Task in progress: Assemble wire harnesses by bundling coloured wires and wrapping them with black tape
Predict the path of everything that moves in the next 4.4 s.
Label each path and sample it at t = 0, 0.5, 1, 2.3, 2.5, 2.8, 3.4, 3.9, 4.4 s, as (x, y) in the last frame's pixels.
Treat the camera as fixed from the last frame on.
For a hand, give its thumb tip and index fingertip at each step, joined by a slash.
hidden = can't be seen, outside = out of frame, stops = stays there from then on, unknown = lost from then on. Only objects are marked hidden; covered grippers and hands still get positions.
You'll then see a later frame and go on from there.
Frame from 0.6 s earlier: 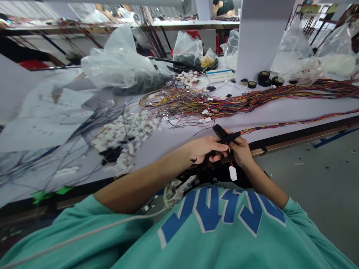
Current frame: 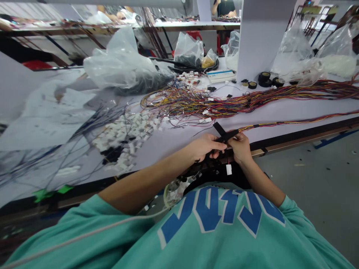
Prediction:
large black tape roll: (221, 132) (215, 129) (228, 142) hidden hidden (223, 130) (216, 125) (223, 139) (223, 153)
left hand: (227, 147)/(222, 151) (230, 143)/(227, 140) (223, 144)/(222, 137) (225, 146)/(223, 146) (223, 145)/(221, 144) (222, 143)/(219, 141) (225, 134)/(221, 127) (229, 154)/(222, 135) (229, 141)/(221, 141)
right hand: (227, 139)/(228, 136) (229, 138)/(231, 136) (228, 138)/(229, 140) (227, 148)/(227, 141) (227, 147)/(228, 142) (226, 147)/(227, 146) (225, 133)/(228, 136) (226, 133)/(230, 137) (224, 140)/(228, 141)

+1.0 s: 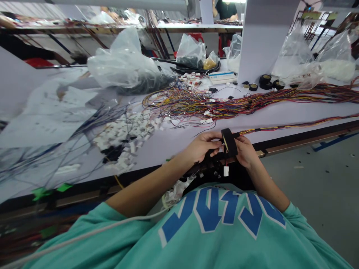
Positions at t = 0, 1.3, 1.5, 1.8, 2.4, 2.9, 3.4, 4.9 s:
large black tape roll: (229, 143) hidden hidden (224, 131) (217, 126) (224, 139) (224, 153) hidden
left hand: (224, 145)/(223, 138) (226, 147)/(223, 146) (224, 146)/(222, 145) (223, 144)/(220, 142) (226, 135)/(222, 127) (230, 155)/(223, 136) (230, 142)/(222, 142) (229, 148)/(225, 143)
right hand: (229, 139)/(230, 141) (228, 149)/(228, 142) (228, 148)/(229, 143) (227, 148)/(228, 147) (226, 134)/(229, 137) (227, 134)/(231, 138) (225, 141)/(229, 142) (225, 150)/(227, 155)

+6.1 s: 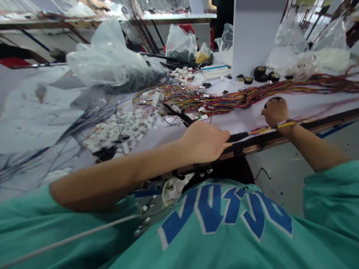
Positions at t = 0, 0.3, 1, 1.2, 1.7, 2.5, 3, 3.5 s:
large black tape roll: (273, 103) (256, 118) (246, 122) stops
partly taped wire harness: (237, 137) (231, 121) (228, 135) (228, 137) (230, 139) (230, 146) (228, 155) (230, 166)
left hand: (228, 136)/(219, 136) (220, 122)/(218, 122) (218, 143)/(216, 129) (220, 143)/(218, 125) (220, 146)/(223, 135) (216, 152)/(211, 150) unknown
right hand: (253, 110)/(255, 118) (244, 125)/(242, 116) (234, 132)/(231, 131) (236, 135)/(233, 132) (238, 138)/(236, 134) (277, 119)/(271, 121) (313, 134)/(311, 136) (291, 142)/(286, 147)

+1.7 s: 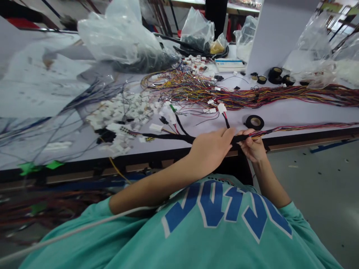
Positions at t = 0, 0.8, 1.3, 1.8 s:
partly taped wire harness: (238, 139) (236, 146) (230, 154) (232, 166)
left hand: (227, 145)/(231, 134) (222, 150)/(216, 147) unknown
right hand: (247, 139)/(244, 135) (288, 125)/(280, 126) (320, 145)/(318, 146) (296, 149)/(291, 154)

